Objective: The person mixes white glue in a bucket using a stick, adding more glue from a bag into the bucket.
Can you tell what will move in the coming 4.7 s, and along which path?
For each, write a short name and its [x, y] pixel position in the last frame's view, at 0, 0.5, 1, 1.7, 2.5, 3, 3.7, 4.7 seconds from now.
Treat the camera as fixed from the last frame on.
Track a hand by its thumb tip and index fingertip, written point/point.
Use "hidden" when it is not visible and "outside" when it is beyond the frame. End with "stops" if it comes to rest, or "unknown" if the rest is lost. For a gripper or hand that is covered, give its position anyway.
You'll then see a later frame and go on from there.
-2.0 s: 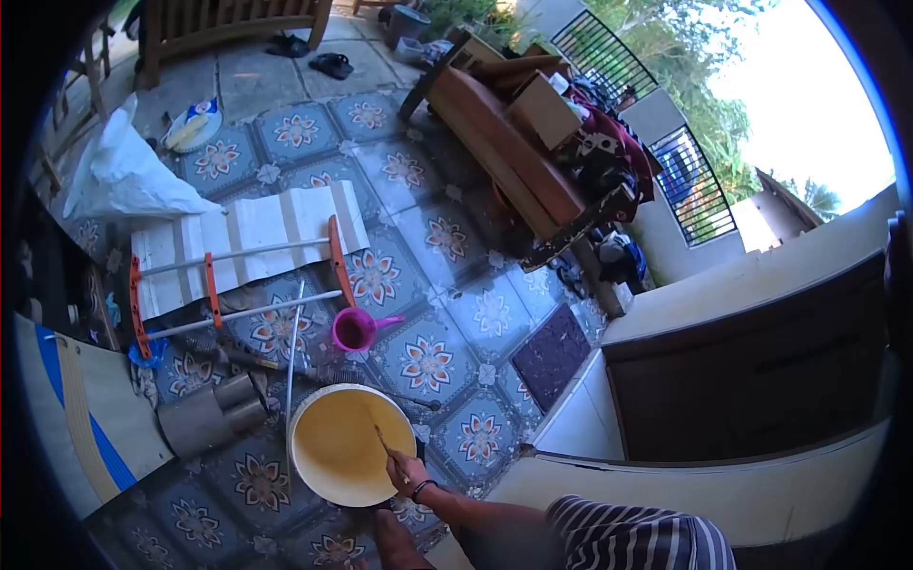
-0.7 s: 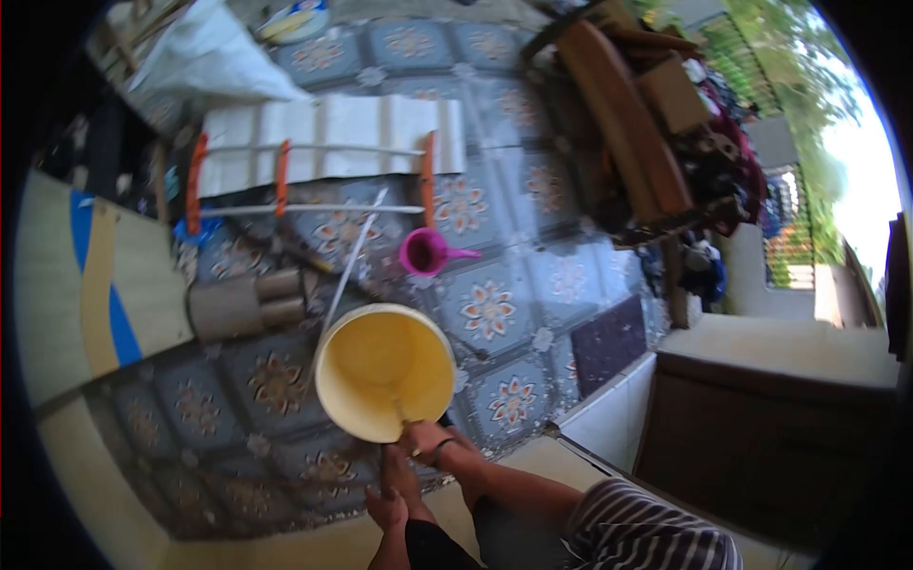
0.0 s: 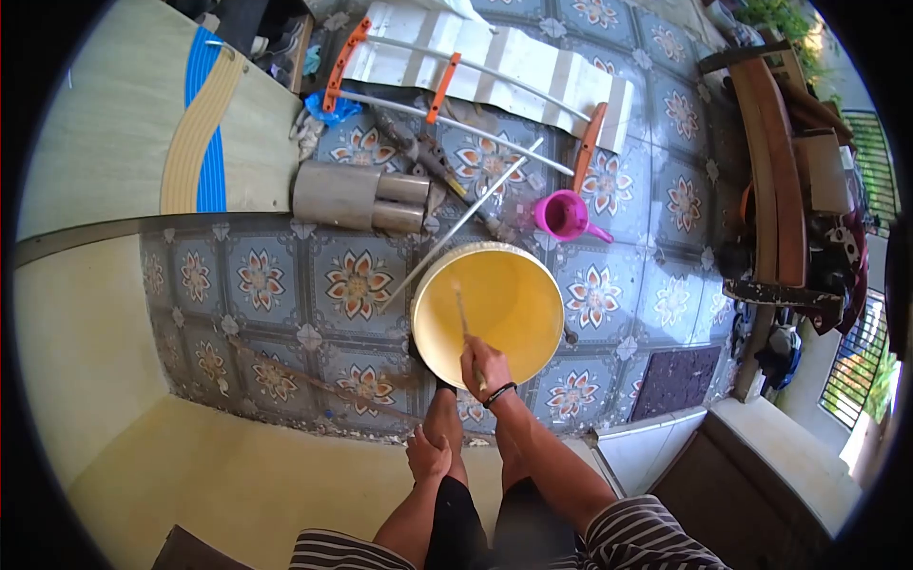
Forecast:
thin wooden stick: [468, 335] [511, 321] [525, 347] [520, 340] [533, 342] [476, 347] [478, 338] [534, 334]
right hand: [468, 353]/[469, 341] [516, 342]/[514, 337] [532, 357]/[528, 354] [549, 361]/[538, 357] [563, 363]/[551, 357] [483, 367]/[481, 358] [481, 361]/[480, 342] [531, 356]/[529, 347]

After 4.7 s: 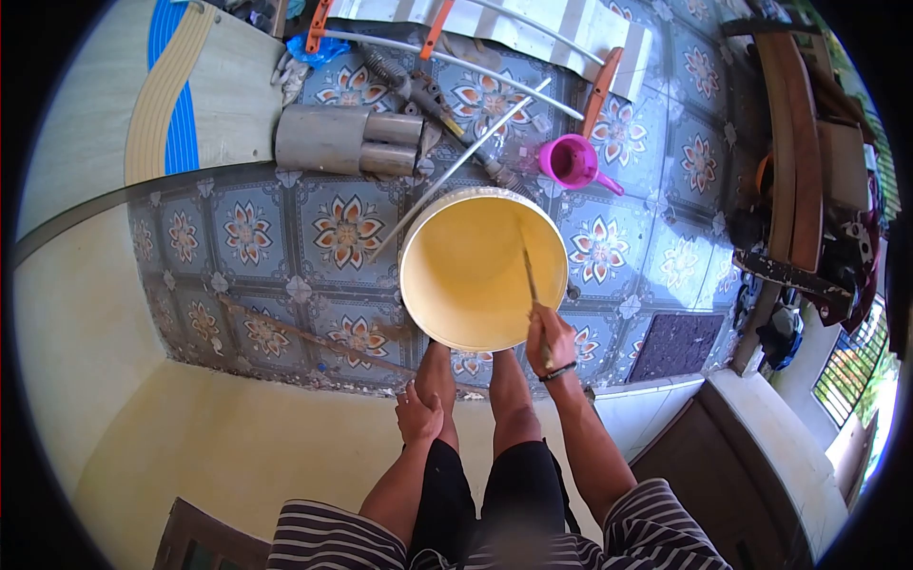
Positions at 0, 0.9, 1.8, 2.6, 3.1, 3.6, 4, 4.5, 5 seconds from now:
thin wooden stick: [534, 295] [497, 337] [534, 300] [493, 306] [508, 301] [521, 289] [530, 316] [509, 334] [495, 339]
right hand: [529, 320]/[527, 309] [508, 349]/[504, 339] [532, 327]/[530, 317] [498, 330]/[495, 315] [513, 327]/[510, 315] [524, 318]/[521, 307] [523, 342]/[524, 330] [511, 355]/[509, 343] [505, 364]/[501, 348]

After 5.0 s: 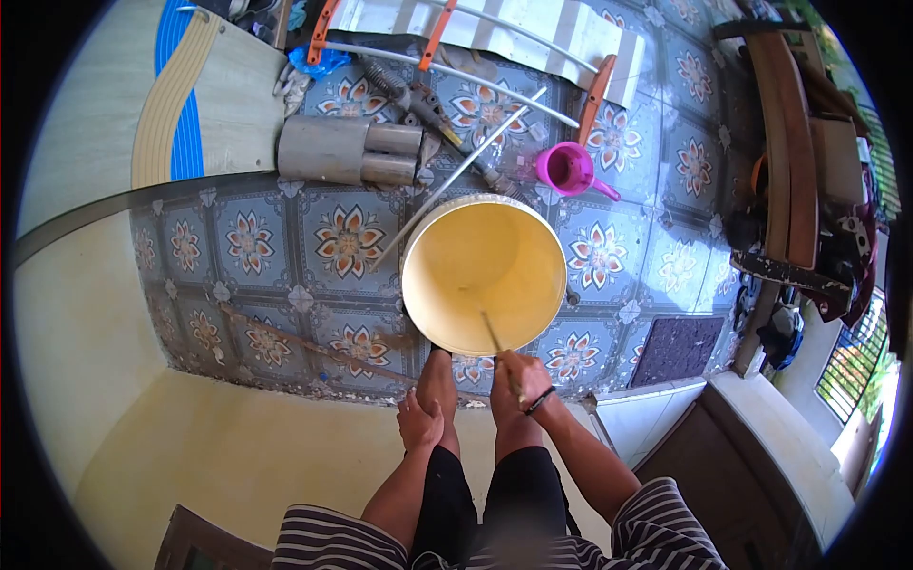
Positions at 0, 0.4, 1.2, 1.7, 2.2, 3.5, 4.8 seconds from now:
thin wooden stick: [496, 342] [476, 323] [525, 312] [511, 325] [518, 322] [526, 309] [521, 390]
left hand: [435, 402]/[411, 390] [435, 401]/[410, 390] [436, 401]/[410, 389] [436, 401]/[411, 388] [437, 400]/[411, 388] [435, 400]/[410, 389] [414, 386]/[389, 371]
right hand: [506, 366]/[502, 351] [487, 356]/[483, 332] [522, 341]/[519, 326] [513, 346]/[508, 336] [522, 344]/[517, 336] [527, 319]/[527, 316] [545, 431]/[535, 418]

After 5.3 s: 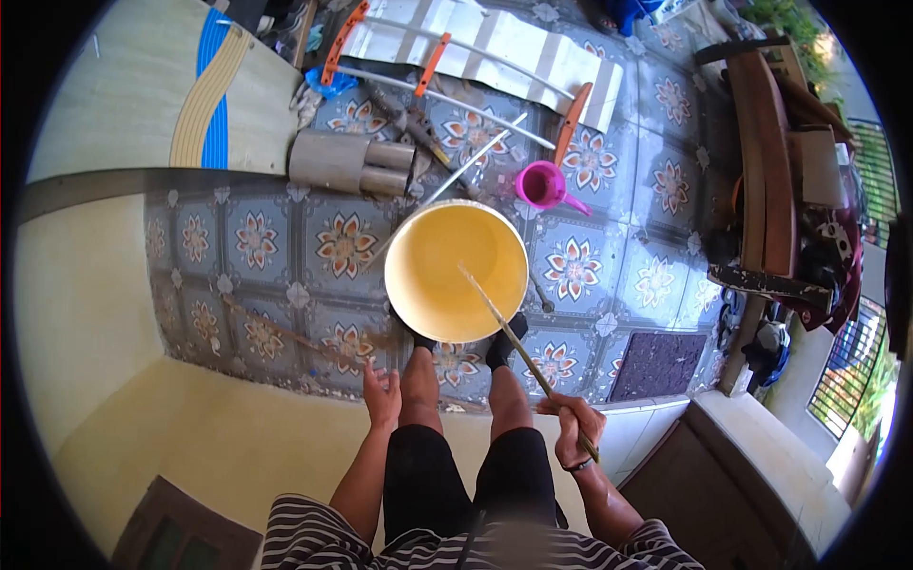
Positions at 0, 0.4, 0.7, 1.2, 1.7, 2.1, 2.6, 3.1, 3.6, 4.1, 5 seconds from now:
thin wooden stick: [525, 356] [544, 340] [525, 338] [512, 332] [516, 338] [529, 337] [503, 386] [470, 321] [475, 314] [473, 307] [475, 321]
blue and white glue bag: [671, 9] [671, 9] [671, 9] [671, 9] [581, 100] [585, 145] [606, 373] [583, 393] [602, 349] [615, 337] [571, 414]
left hand: [394, 371]/[373, 358] [496, 385]/[497, 376] [542, 369]/[552, 371] [548, 346]/[555, 347] [561, 338]/[566, 337] [557, 354]/[563, 353] [512, 429]/[518, 428] [471, 343]/[473, 354] [480, 334]/[467, 330] [509, 331]/[487, 314] [606, 368]/[603, 361]
right hand: [570, 407]/[557, 398] [616, 381]/[596, 377] [586, 394]/[577, 369] [598, 226]/[585, 227] [585, 112]/[578, 106] [598, 141]/[593, 139] [635, 290]/[636, 286] [627, 320]/[627, 316] [624, 310]/[621, 305] [618, 316]/[608, 310] [620, 370]/[608, 357]

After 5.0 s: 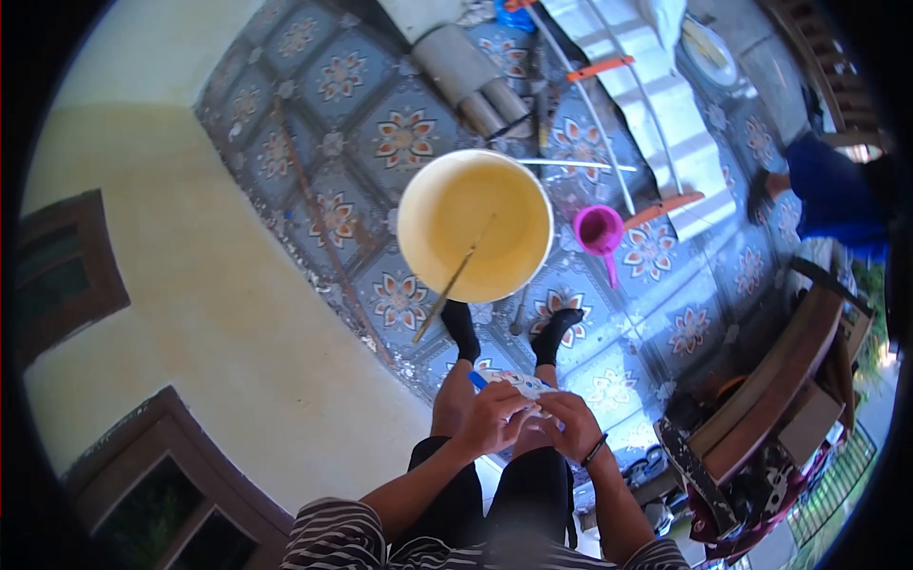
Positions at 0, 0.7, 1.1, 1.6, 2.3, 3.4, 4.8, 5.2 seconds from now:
blue and white glue bag: [514, 389] [442, 439] [428, 437] [434, 438] [496, 425] [595, 444] [545, 465] [474, 456]
left hand: [531, 411]/[534, 403] [462, 454]/[460, 449] [442, 461]/[443, 455] [433, 450]/[429, 446] [471, 473]/[477, 468] [551, 472]/[554, 461] [513, 486]/[512, 468] [460, 473]/[466, 461]
right hand: [538, 424]/[539, 403] [473, 462]/[468, 453] [448, 465]/[449, 443] [442, 454]/[440, 446] [466, 462]/[467, 446] [548, 468]/[549, 458] [528, 480]/[524, 469] [496, 459]/[491, 445]

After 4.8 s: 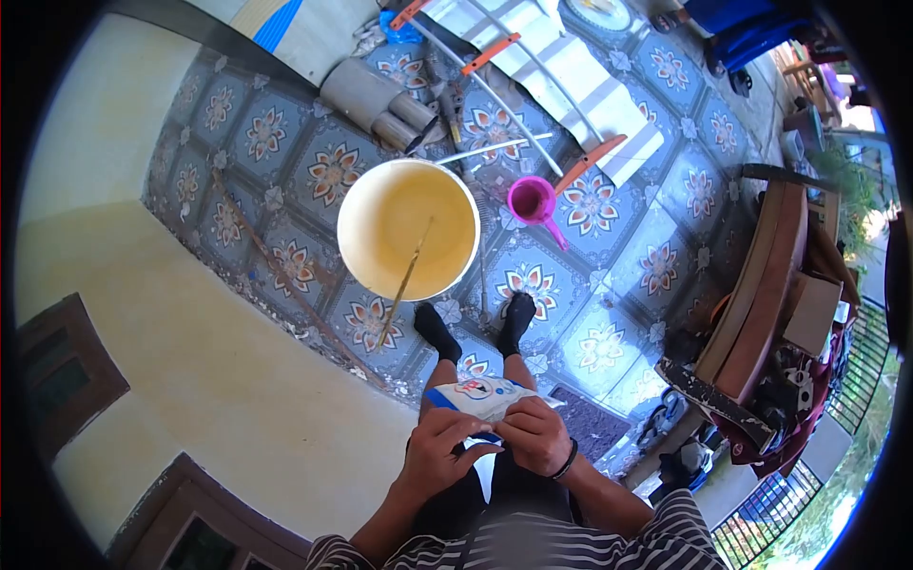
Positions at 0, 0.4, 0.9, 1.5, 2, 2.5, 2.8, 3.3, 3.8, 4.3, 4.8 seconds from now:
thin wooden stick: [404, 284] [404, 284] [411, 275] [468, 286] [477, 285] [452, 272] [457, 280] [459, 267] [456, 257] stops
blue and white glue bag: [485, 400] [446, 411] [364, 403] [347, 394] [348, 390] [344, 399] [346, 397] [420, 381] [601, 340] [631, 304] [615, 276]
left hand: [493, 446]/[485, 428] [445, 449]/[446, 435] [365, 431]/[360, 426] [351, 420]/[343, 413] [351, 420]/[342, 411] [349, 423]/[340, 416] [352, 421]/[344, 415] [427, 407]/[421, 401] [602, 359]/[602, 353] [641, 329]/[644, 318] [629, 283]/[629, 275]
right hand: [509, 439]/[498, 427] [470, 425]/[459, 412] [397, 303]/[398, 295] [506, 302]/[497, 301] [508, 305]/[504, 304] [467, 295]/[468, 294] [480, 306]/[480, 302] [480, 309]/[491, 285] [621, 359]/[618, 348] [662, 325]/[655, 321] [644, 278]/[639, 280]

